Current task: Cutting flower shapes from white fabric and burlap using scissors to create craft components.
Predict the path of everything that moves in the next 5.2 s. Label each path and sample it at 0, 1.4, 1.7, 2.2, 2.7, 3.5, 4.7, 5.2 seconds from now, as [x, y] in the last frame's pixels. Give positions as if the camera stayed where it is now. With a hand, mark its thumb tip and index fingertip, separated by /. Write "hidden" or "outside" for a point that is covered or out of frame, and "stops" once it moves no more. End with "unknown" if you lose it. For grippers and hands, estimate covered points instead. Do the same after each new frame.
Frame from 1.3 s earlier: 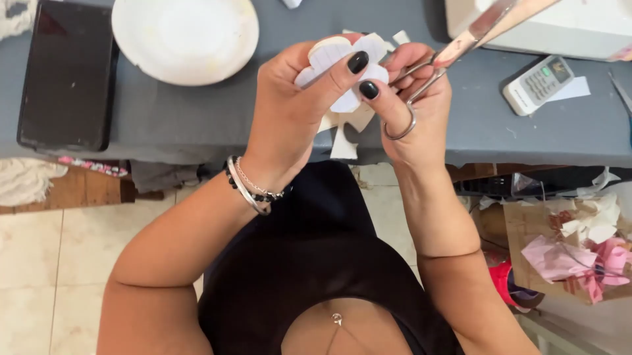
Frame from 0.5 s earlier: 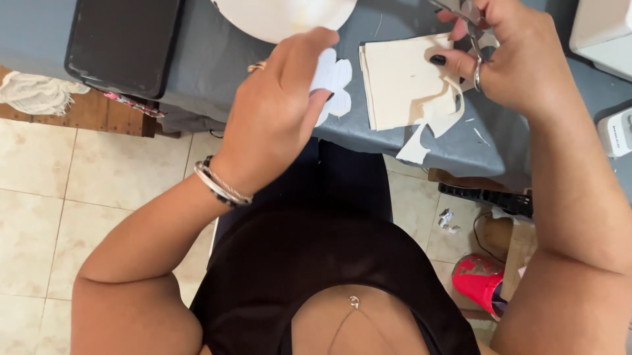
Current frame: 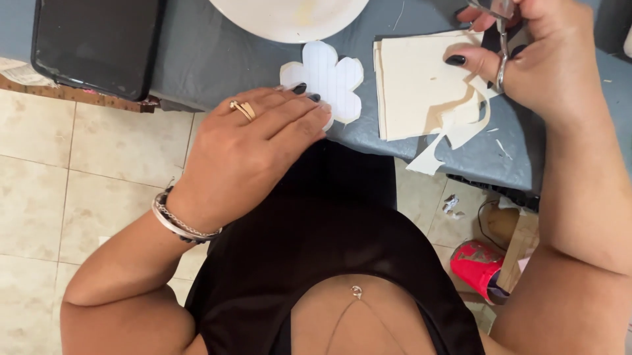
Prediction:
large silver scissors: [502, 15] [524, 47] [496, 56] [589, 142] outside outside outside outside
white lined paper flower template: [322, 84] hidden [317, 104] [317, 104] [317, 104] [317, 104] [338, 29] hidden
cream fabric square: [425, 84] [431, 76] [411, 77] [443, 74] [494, 149] [496, 159] [424, 102] [424, 102]
stack of cream fabric squares: [382, 91] [382, 91] [382, 91] [520, 50] [567, 58] [566, 44] hidden hidden
left hand: [323, 124]/[323, 113] [427, 83]/[423, 34] [405, 76]/[408, 25] [474, 28]/[466, 22] [527, 116]/[518, 117] [526, 48]/[505, 43] [304, 50]/[333, 49] [432, 110]/[402, 94]
right hand: [448, 53]/[487, 30] [474, 95]/[505, 56] [485, 100]/[510, 84] outside outside [572, 157]/[602, 156] [566, 145]/[578, 120] [573, 157]/[582, 129]

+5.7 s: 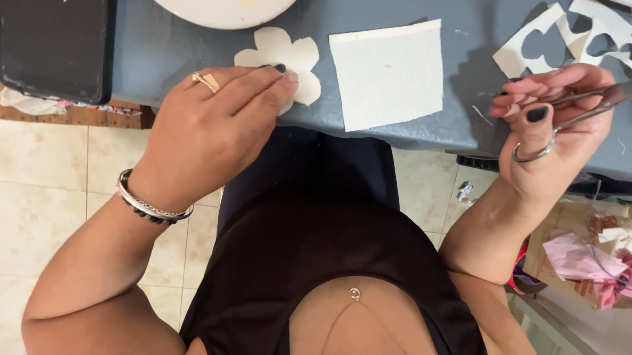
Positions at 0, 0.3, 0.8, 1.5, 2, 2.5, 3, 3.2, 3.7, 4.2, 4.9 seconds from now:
large silver scissors: [607, 97] [605, 95] [616, 95] [614, 91] [483, 35] [481, 34] [482, 31] [510, 38] [610, 158] outside [389, 203]
cream fabric flower cutout: [283, 64] [278, 67] [317, 17] [407, 75] [403, 82] [393, 77] [384, 83] [383, 83] [428, 155] [399, 186] [381, 137]
cream fabric square: [388, 75] [388, 75] [388, 75] [388, 75] [388, 77] [384, 74] [379, 77] [382, 81] [423, 147] [407, 177] [384, 133]
left hand: [274, 92]/[294, 82] [277, 104]/[289, 89] [295, 27]/[314, 22] [383, 92]/[398, 96] [362, 87]/[378, 98] [353, 84]/[358, 97] [391, 76]/[376, 36] [392, 68]/[404, 41] [417, 169]/[416, 149] [403, 191]/[371, 192] [358, 166]/[363, 157]
right hand: [540, 109]/[554, 80] [535, 108]/[548, 81] [535, 106]/[551, 79] [531, 107]/[546, 81] [439, 46]/[451, 42] [435, 47]/[439, 46] [436, 47]/[463, 42] [451, 50]/[494, 45] [459, 174]/[514, 173] [516, 188]/[555, 187] [363, 282]/[367, 220]

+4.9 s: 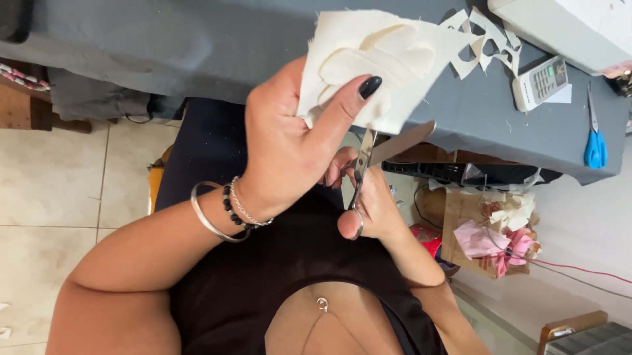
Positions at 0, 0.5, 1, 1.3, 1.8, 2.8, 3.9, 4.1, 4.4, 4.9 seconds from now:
large silver scissors: [365, 158] [360, 144] [365, 138] [372, 136] [374, 138] [373, 135] [371, 131] [382, 130] [402, 91] [415, 76]
cream fabric flower cutout: [375, 67] [357, 60] [358, 44] [380, 64] [383, 72] [387, 62] [377, 66] [382, 57] [385, 66] [375, 72]
cream fabric square: [373, 69] [353, 61] [357, 45] [380, 59] [383, 62] [386, 51] [376, 47] [389, 46] [400, 53] [379, 54]
left hand: [362, 86]/[356, 92] [348, 81]/[344, 70] [348, 66]/[340, 69] [362, 79]/[344, 94] [371, 81]/[360, 80] [367, 75]/[360, 44] [363, 74]/[357, 66] [376, 74]/[382, 40] [383, 83]/[388, 69] [375, 88]/[379, 84]
right hand: [353, 228]/[340, 185] [335, 201]/[333, 178] [332, 197]/[341, 179] [344, 204]/[341, 167] [350, 206]/[344, 164] [353, 205]/[347, 166] [348, 194]/[357, 172] [355, 194]/[355, 169] [359, 196]/[347, 161] [360, 188]/[348, 155]

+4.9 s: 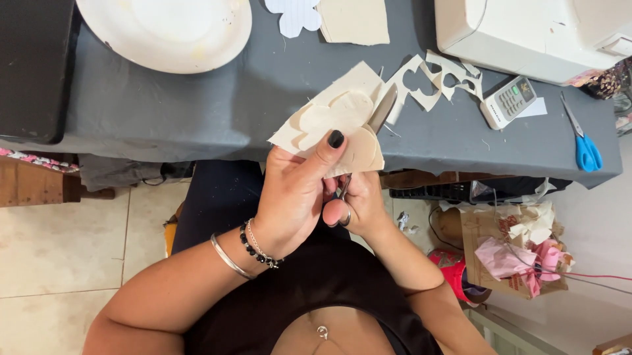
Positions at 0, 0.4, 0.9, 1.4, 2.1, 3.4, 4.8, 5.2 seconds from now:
large silver scissors: [375, 120] [375, 121] [376, 127] [373, 148] [371, 149] [373, 158] [372, 134] [377, 120]
cream fabric flower cutout: [338, 123] [334, 121] [330, 120] [328, 128] [322, 111] [339, 122] stops
cream fabric square: [336, 110] [332, 109] [328, 108] [326, 118] [314, 99] [352, 106] [341, 107] [337, 114]
left hand: [338, 136]/[344, 132] [335, 135]/[345, 128] [331, 132]/[340, 113] [322, 139]/[324, 114] [304, 127]/[285, 146] [290, 132]/[261, 98] [340, 116]/[313, 133] [351, 119]/[351, 131]
right hand: [339, 221]/[333, 192] [334, 215]/[337, 193] [340, 213]/[342, 192] [350, 220]/[344, 188] [347, 216]/[355, 194] [358, 234]/[355, 194] [352, 225]/[343, 194] [344, 215]/[337, 189]

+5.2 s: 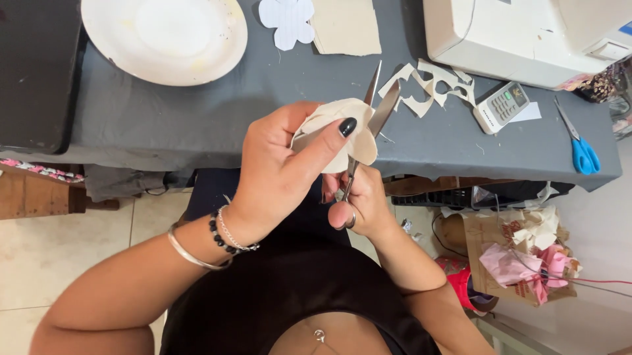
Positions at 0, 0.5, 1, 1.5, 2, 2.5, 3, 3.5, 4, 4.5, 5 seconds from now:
large silver scissors: [373, 126] [369, 128] [397, 73] [442, 73] [450, 103] [367, 156] [358, 153] [357, 146] [358, 142] [395, 103] [396, 94]
cream fabric flower cutout: [336, 130] [331, 132] [330, 86] [339, 107] [355, 83] [341, 74] [338, 83] [338, 73] [340, 70] [354, 100] [353, 119]
cream fabric square: [334, 120] [329, 120] [327, 73] [339, 102] [360, 70] [344, 62] [340, 65] [348, 63] [352, 59] [363, 78] [350, 92]
left hand: [346, 125]/[347, 136] [342, 126]/[345, 137] [330, 88]/[274, 98] [332, 117]/[332, 99] [360, 134]/[376, 111] [344, 116]/[364, 95] [346, 125]/[368, 107] [337, 119]/[356, 106] [332, 117]/[353, 106] [361, 156]/[377, 102] [359, 182]/[368, 116]
right hand: [343, 218]/[337, 194] [343, 215]/[344, 195] [369, 157]/[370, 152] [367, 112]/[373, 111] [387, 109]/[385, 118] [360, 228]/[335, 194] [343, 224]/[332, 192] [337, 218]/[340, 195] [335, 216]/[345, 195] [352, 215]/[342, 186] [346, 199]/[333, 183]

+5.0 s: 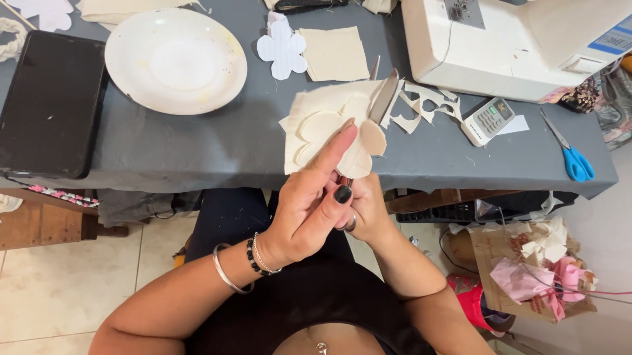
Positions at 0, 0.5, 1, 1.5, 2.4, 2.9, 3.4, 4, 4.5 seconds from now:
large silver scissors: [378, 113] [374, 117] [367, 152] [368, 154] [369, 160] [365, 159] [364, 159] [357, 156] [366, 150]
cream fabric flower cutout: [338, 136] [330, 127] [323, 111] [327, 100] [342, 107] [346, 100] [349, 102] [339, 95] [343, 114]
cream fabric square: [334, 113] [324, 108] [324, 90] [326, 80] [357, 96] [358, 88] [360, 88] [358, 94] [354, 102]
left hand: [346, 192]/[352, 133] [329, 170]/[343, 130] [322, 140]/[339, 124] [326, 122]/[345, 116] [330, 134]/[351, 141] [323, 127]/[351, 137] [311, 125]/[338, 139] [301, 121]/[325, 143] [332, 141]/[354, 138]
right hand: [337, 210]/[327, 197] [341, 215]/[346, 199] [344, 219]/[350, 201] [344, 224]/[353, 204] [353, 228]/[349, 199] [355, 230]/[349, 200] [351, 230]/[353, 203] [350, 229]/[358, 202] [355, 230]/[345, 199]

